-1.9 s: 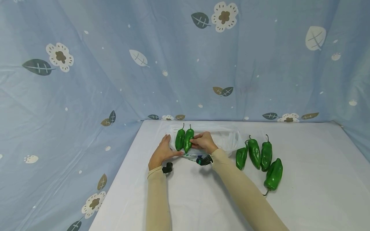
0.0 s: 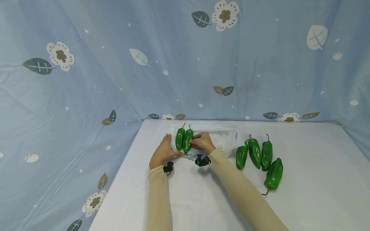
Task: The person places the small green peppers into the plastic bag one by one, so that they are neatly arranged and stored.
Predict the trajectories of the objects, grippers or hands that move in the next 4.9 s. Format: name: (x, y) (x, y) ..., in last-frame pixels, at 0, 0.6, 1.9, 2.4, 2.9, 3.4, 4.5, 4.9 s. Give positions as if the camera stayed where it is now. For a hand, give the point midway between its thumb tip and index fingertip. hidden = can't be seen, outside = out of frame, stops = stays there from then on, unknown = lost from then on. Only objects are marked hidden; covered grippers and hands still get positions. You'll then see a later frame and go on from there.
right hand: (190, 140) (193, 134) (231, 122) (260, 123) (281, 133) (288, 141) (275, 149) (272, 151)

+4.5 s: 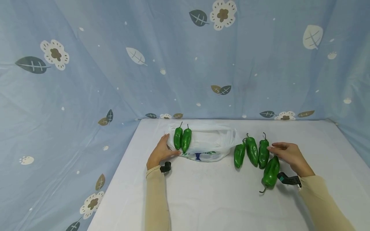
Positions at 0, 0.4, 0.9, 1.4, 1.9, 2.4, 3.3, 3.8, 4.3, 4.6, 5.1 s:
small green pepper: (264, 153) (263, 154) (260, 154) (261, 154) (263, 151) (264, 149) (260, 143) (257, 139) (250, 135) (244, 134) (235, 133)
right hand: (272, 147) (269, 149) (267, 150) (267, 149) (269, 147) (269, 143) (266, 137) (262, 132) (255, 128) (247, 126) (238, 125)

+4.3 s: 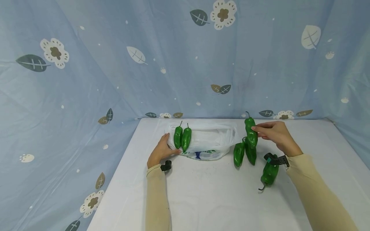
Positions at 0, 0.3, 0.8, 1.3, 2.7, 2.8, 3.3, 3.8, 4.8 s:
small green pepper: (251, 132) (245, 131) (236, 129) (229, 129) (210, 132) (209, 132) (205, 133) (202, 135) (199, 137)
right hand: (254, 127) (247, 125) (238, 124) (231, 124) (211, 128) (210, 129) (206, 130) (204, 132) (200, 134)

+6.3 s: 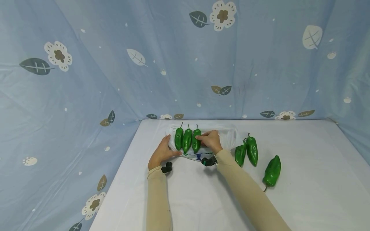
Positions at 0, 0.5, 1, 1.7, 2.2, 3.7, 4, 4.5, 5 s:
right hand: (197, 138) (197, 138) (197, 138) (198, 136) (198, 132) (226, 122) (238, 122) (253, 126) (260, 132)

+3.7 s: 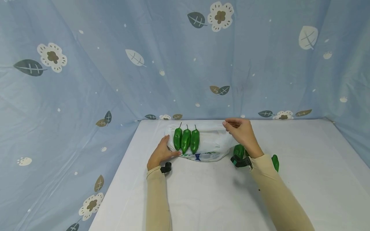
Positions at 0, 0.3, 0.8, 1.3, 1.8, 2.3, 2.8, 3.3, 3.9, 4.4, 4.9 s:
right hand: (224, 122) (236, 122) (252, 126) (258, 131) (258, 135) (256, 138) (255, 140) (254, 144) (254, 146) stops

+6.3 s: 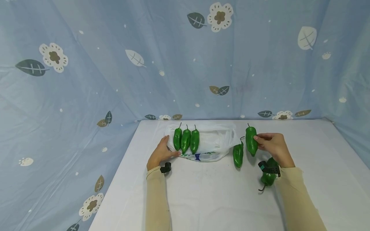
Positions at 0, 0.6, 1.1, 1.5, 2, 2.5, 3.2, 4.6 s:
small green pepper: (251, 141) (249, 137) (243, 133) (238, 132) (232, 131) (227, 131) (219, 132) (211, 136)
right hand: (256, 137) (253, 133) (248, 130) (243, 127) (236, 127) (231, 127) (222, 129) (214, 132)

